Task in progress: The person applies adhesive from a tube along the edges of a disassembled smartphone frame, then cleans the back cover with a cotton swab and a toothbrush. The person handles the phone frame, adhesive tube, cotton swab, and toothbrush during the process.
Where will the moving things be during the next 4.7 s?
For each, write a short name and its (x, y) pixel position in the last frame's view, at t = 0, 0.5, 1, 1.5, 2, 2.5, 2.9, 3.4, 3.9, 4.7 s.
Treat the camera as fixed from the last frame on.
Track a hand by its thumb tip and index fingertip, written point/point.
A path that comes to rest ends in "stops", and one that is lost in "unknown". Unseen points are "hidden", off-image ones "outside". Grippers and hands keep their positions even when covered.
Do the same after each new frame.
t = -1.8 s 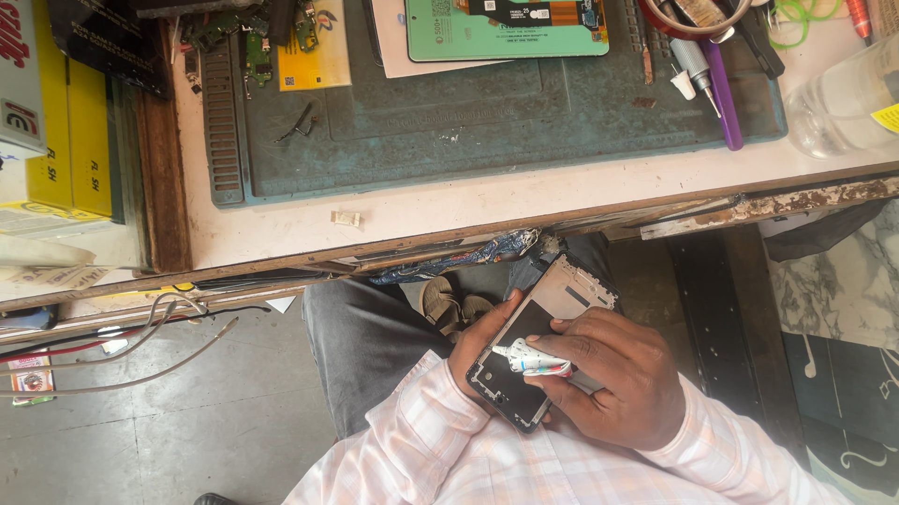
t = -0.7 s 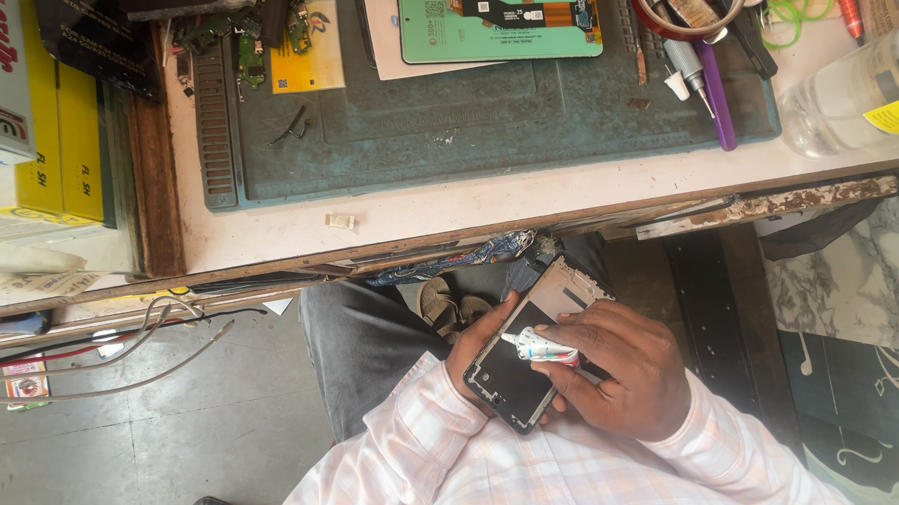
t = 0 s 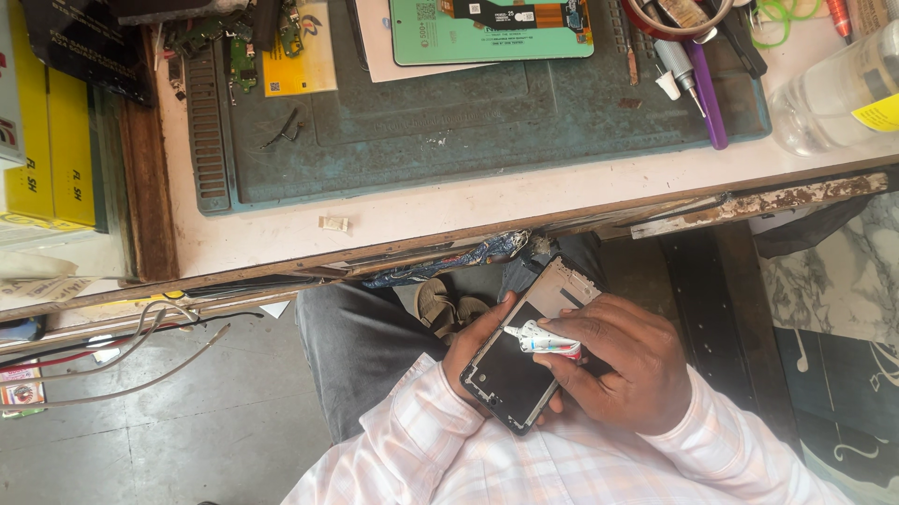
white adhesive tube: (546, 341) (554, 332) (561, 324) (569, 317) (571, 312) (578, 307) (583, 302) (620, 304) (604, 317) (609, 307)
left hand: (500, 293)/(564, 346) (503, 293)/(565, 346) (502, 294)/(563, 342) (501, 296)/(558, 344) (504, 296)/(560, 342) (504, 295)/(569, 322) (507, 292)/(574, 313) (507, 296)/(585, 332) (509, 301)/(581, 342) (512, 300)/(584, 339)
right hand: (545, 361)/(552, 324) (550, 349)/(560, 313) (556, 339)/(568, 305) (563, 332)/(575, 298) (566, 326)/(579, 295) (573, 321)/(586, 292) (579, 316)/(592, 287) (610, 321)/(631, 280) (589, 336)/(613, 299) (599, 324)/(620, 287)

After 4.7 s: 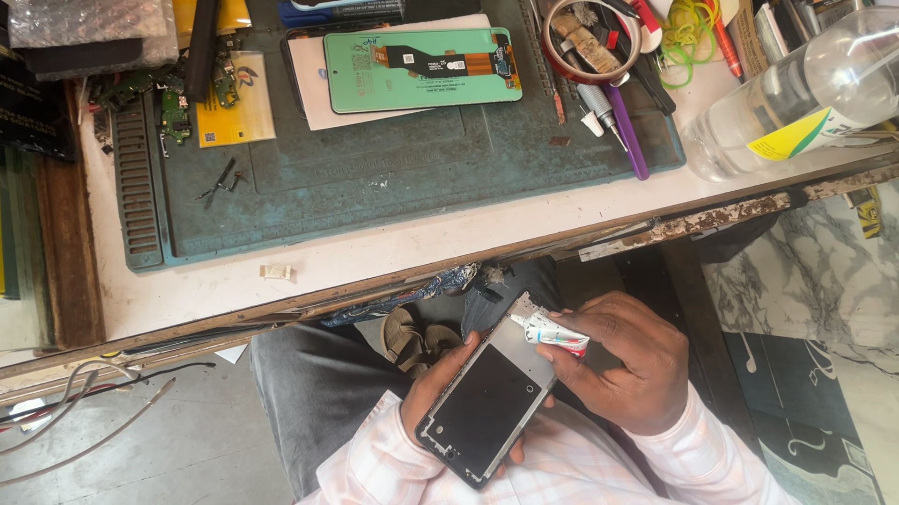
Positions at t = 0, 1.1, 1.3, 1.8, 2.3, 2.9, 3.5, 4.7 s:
black and silver phone frame: (496, 390) (497, 390) (497, 390) (498, 392) (497, 392) (488, 352) (458, 257) (469, 269)
white adhesive tube: (552, 334) (561, 324) (563, 321) (568, 315) (568, 315) (623, 269) (488, 166) (477, 181)
left hand: (465, 331)/(536, 365) (465, 332)/(537, 363) (465, 334)/(535, 358) (467, 335)/(537, 357) (468, 335)/(538, 360) (437, 302)/(516, 281) (383, 242)/(490, 232) (404, 256)/(474, 224)
right hand: (544, 351)/(560, 314) (551, 335)/(565, 306) (552, 334)/(568, 304) (558, 329)/(580, 303) (557, 330)/(576, 305) (602, 284)/(628, 252) (476, 192)/(492, 125) (467, 205)/(484, 144)

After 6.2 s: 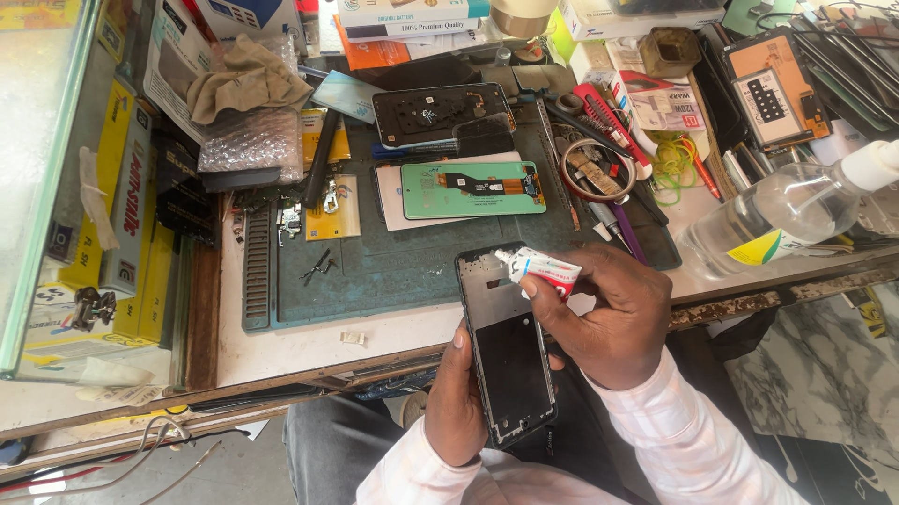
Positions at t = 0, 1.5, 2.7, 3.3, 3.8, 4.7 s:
black and silver phone frame: (506, 344) (515, 353) (515, 356) (513, 357) (519, 356) (509, 358)
white adhesive tube: (541, 269) (573, 279) (588, 282) (593, 288) (594, 304) (630, 302)
left hand: (454, 328)/(515, 305) (482, 361)/(504, 296) (487, 365)/(520, 308) (485, 368)/(514, 307) (503, 378)/(508, 300) (488, 371)/(499, 300)
right hand: (533, 285)/(546, 259) (517, 301)/(557, 260) (534, 298)/(587, 238) (538, 308)/(573, 252) (537, 317)/(584, 259) (567, 311)/(620, 247)

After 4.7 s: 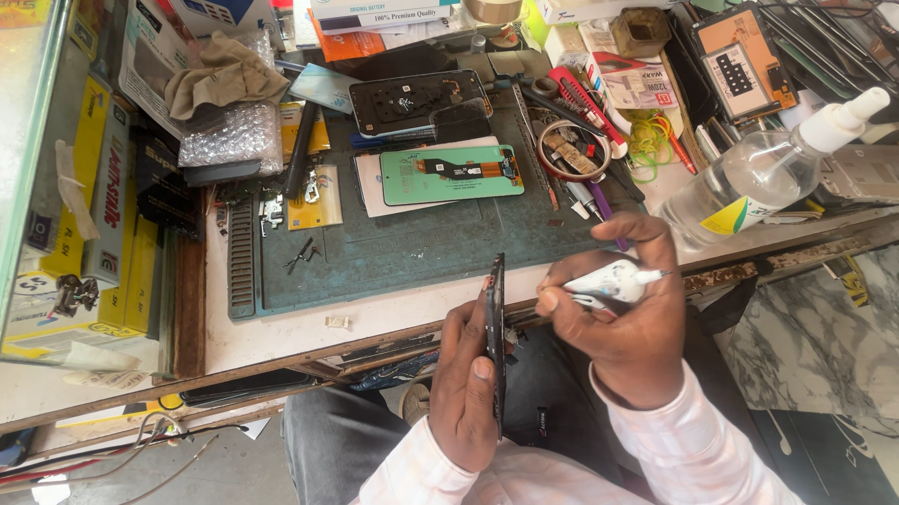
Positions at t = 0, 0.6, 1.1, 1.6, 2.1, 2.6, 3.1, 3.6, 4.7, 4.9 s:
black and silver phone frame: (496, 344) (463, 346) (441, 371) (398, 428) (393, 418) (495, 285) (573, 337) (619, 398) (630, 411) (629, 411)
white adhesive tube: (612, 283) (606, 288) (594, 305) (543, 354) (536, 341) (641, 269) (632, 300) (606, 354) (604, 374) (602, 375)
left hand: (474, 357)/(485, 288) (399, 338)/(495, 314) (391, 392)/(439, 314) (366, 472)/(387, 350) (385, 480)/(366, 350) (494, 337)/(441, 241) (552, 390)/(538, 291) (581, 421)/(591, 339) (598, 436)/(615, 354) (594, 437)/(614, 351)
right hand: (551, 295)/(601, 230) (587, 315)/(609, 253) (585, 329)/(587, 260) (542, 388)/(532, 321) (529, 376)/(527, 304) (624, 302)/(645, 226) (633, 323)/(616, 266) (626, 375)/(604, 328) (620, 390)/(605, 351) (620, 391)/(603, 352)

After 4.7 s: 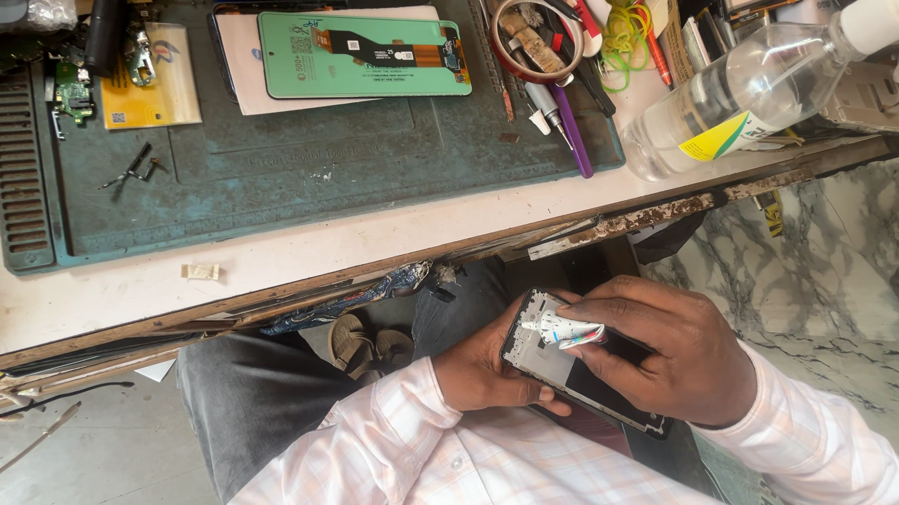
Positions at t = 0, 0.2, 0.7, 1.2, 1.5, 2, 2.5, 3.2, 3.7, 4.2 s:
white adhesive tube: (567, 331) (565, 332) (566, 333) (559, 340) (558, 347) (564, 334) (570, 318) (573, 311) (577, 302) (578, 297)
right hand: (584, 348)/(571, 304) (583, 349)/(569, 306) (582, 349)/(570, 308) (575, 355)/(565, 316) (577, 369)/(563, 325) (580, 352)/(572, 313) (577, 338)/(570, 295) (581, 331)/(574, 291) (579, 321)/(581, 283) (579, 317)/(578, 279)

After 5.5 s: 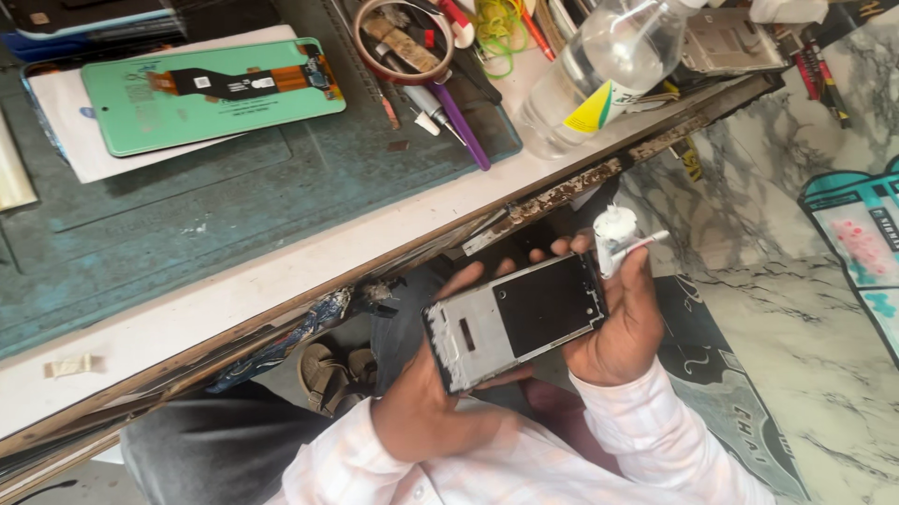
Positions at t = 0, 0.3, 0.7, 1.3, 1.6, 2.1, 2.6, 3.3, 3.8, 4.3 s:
black and silver phone frame: (515, 323) (497, 358) (461, 352) (449, 342) (451, 343) (452, 345) (453, 345) (457, 346) (470, 351) (580, 426)
white adhesive tube: (621, 238) (597, 249) (561, 267) (419, 391) (420, 392) (421, 390) (423, 385) (434, 378) (441, 374) (567, 450)
left hand: (515, 419)/(476, 267) (372, 304)/(502, 300) (399, 312)/(477, 275) (396, 299)/(457, 268) (398, 300)/(455, 267) (397, 301)/(455, 267) (397, 303)/(455, 269) (405, 302)/(465, 265) (426, 307)/(483, 277) (551, 369)/(610, 361)
right hand: (650, 248)/(596, 236) (631, 254)/(568, 249) (544, 289)/(551, 243) (422, 411)/(416, 367) (422, 412)/(419, 367) (423, 410)/(421, 365) (426, 400)/(423, 360) (436, 393)/(437, 356) (440, 390)/(444, 353) (560, 466)/(571, 432)

